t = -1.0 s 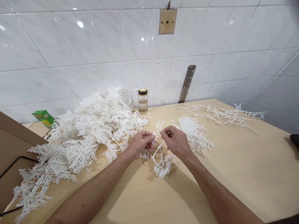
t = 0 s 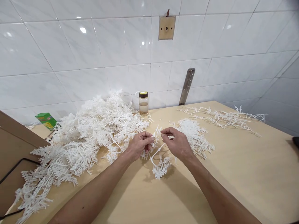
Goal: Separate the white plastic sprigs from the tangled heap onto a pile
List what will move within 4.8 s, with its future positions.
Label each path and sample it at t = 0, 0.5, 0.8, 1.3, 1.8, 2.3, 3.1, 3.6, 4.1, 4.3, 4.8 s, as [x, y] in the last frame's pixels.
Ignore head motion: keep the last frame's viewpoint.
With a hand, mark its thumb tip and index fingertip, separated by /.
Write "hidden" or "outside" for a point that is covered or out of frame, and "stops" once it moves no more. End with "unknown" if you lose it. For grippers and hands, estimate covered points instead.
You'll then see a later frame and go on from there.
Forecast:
white plastic branch with sprigs: [157, 154] [155, 161] [154, 161] [151, 162] [150, 163] [148, 163] [149, 163] [148, 164] [149, 163] [150, 163] [143, 161]
left hand: [157, 138]/[152, 139] [160, 141]/[155, 141] [162, 141]/[157, 138] [157, 136]/[153, 142] [155, 139]/[152, 138] [156, 142]/[152, 135] [159, 138]/[152, 132] [155, 132]/[150, 136] [160, 140]/[157, 135] [162, 140]/[157, 135] [155, 133]/[152, 137]
right hand: [162, 135]/[161, 134] [157, 137]/[156, 139] [158, 133]/[160, 139] [155, 133]/[156, 140] [153, 136]/[156, 143] [153, 136]/[158, 144] [155, 134]/[157, 139] [155, 135]/[157, 140] [156, 132]/[158, 140] [157, 132]/[158, 140] [155, 135]/[155, 138]

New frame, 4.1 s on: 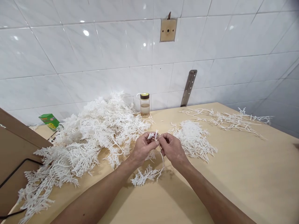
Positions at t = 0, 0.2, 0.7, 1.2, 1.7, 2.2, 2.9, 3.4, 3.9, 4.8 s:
white plastic branch with sprigs: [150, 166] [151, 165] [144, 163] [147, 165] [147, 165] [145, 166] [147, 166] [147, 169] [145, 165] [144, 166]
left hand: [161, 143]/[158, 137] [163, 143]/[159, 138] [156, 135]/[154, 139] [156, 135]/[153, 140] [157, 136]/[153, 141] [155, 134]/[152, 141] [155, 135]/[152, 139] [159, 138]/[156, 142] [155, 136]/[153, 142] [157, 138]/[152, 140]
right hand: [157, 135]/[160, 142] [158, 134]/[160, 142] [156, 137]/[157, 140] [154, 139]/[156, 143] [160, 140]/[162, 142] [158, 139]/[156, 139] [158, 139]/[156, 142] [168, 136]/[167, 138] [159, 140]/[157, 138] [160, 142]/[158, 144]

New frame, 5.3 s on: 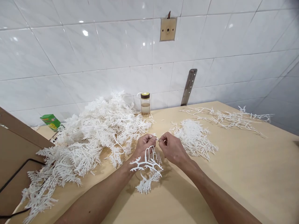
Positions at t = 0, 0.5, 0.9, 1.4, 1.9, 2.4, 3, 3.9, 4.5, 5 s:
left hand: [157, 136]/[154, 143] [157, 136]/[154, 144] [157, 136]/[154, 144] [157, 138]/[153, 143] [159, 140]/[155, 143] [160, 141]/[156, 148] [162, 142]/[155, 146] [161, 141]/[156, 147] [159, 137]/[156, 144] [159, 137]/[157, 142]
right hand: [163, 141]/[163, 143] [169, 133]/[168, 133] [160, 139]/[158, 141] [159, 140]/[158, 144] [167, 134]/[163, 129] [162, 139]/[160, 140] [176, 132]/[176, 129] [162, 140]/[163, 146] [183, 130]/[184, 132] [180, 130]/[178, 131]

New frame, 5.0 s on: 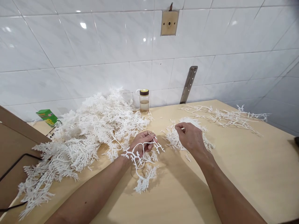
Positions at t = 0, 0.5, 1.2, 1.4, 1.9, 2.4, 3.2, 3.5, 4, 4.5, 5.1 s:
white plastic branch with sprigs: [143, 161] [144, 157] [164, 139] [166, 140] [165, 141] [162, 146] [158, 146] [155, 145] [154, 147] [151, 144] [149, 143]
left hand: [157, 134]/[154, 138] [150, 128]/[147, 131] [161, 136]/[161, 144] [164, 144]/[163, 148] [162, 148]/[162, 144] [166, 151]/[164, 153] [159, 147]/[158, 146] [160, 143]/[157, 144] [160, 140]/[156, 144] [154, 135]/[151, 139] [151, 129]/[155, 140]
right hand: [177, 127]/[175, 128] [148, 160]/[146, 159] [166, 127]/[167, 133] [167, 126]/[168, 132] [164, 129]/[166, 134] [161, 132]/[162, 136] [159, 134]/[162, 140] [158, 131]/[159, 140] [155, 133]/[157, 141] [155, 137]/[155, 138] [158, 135]/[158, 135]

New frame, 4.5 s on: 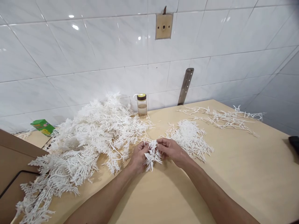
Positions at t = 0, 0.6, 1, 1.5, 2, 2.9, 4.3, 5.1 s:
left hand: [154, 143]/[151, 147] [151, 138]/[155, 148] [155, 146]/[152, 149] [155, 146]/[152, 151] [158, 149]/[154, 154] [161, 148]/[155, 154] [158, 149]/[156, 152] [159, 148]/[155, 153]
right hand: [155, 145]/[155, 144] [158, 142]/[158, 141] [157, 142]/[157, 142] [161, 138]/[159, 143] [159, 143]/[164, 150] [164, 143]/[162, 145] stops

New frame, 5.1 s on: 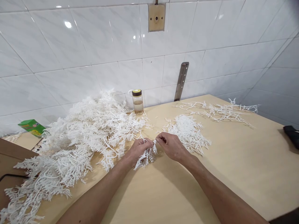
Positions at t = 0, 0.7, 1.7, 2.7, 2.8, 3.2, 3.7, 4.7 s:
left hand: [155, 143]/[151, 149] [154, 142]/[152, 145] [156, 142]/[157, 145] [155, 144]/[152, 150] [155, 143]/[151, 149] [154, 143]/[151, 147] [153, 141]/[151, 146] [154, 142]/[149, 149]
right hand: [159, 139]/[158, 143] [164, 134]/[161, 134] [157, 139]/[155, 141] [158, 141]/[157, 144] [157, 140]/[156, 143] [174, 131]/[175, 132] [166, 135]/[161, 135] [156, 141]/[153, 144]

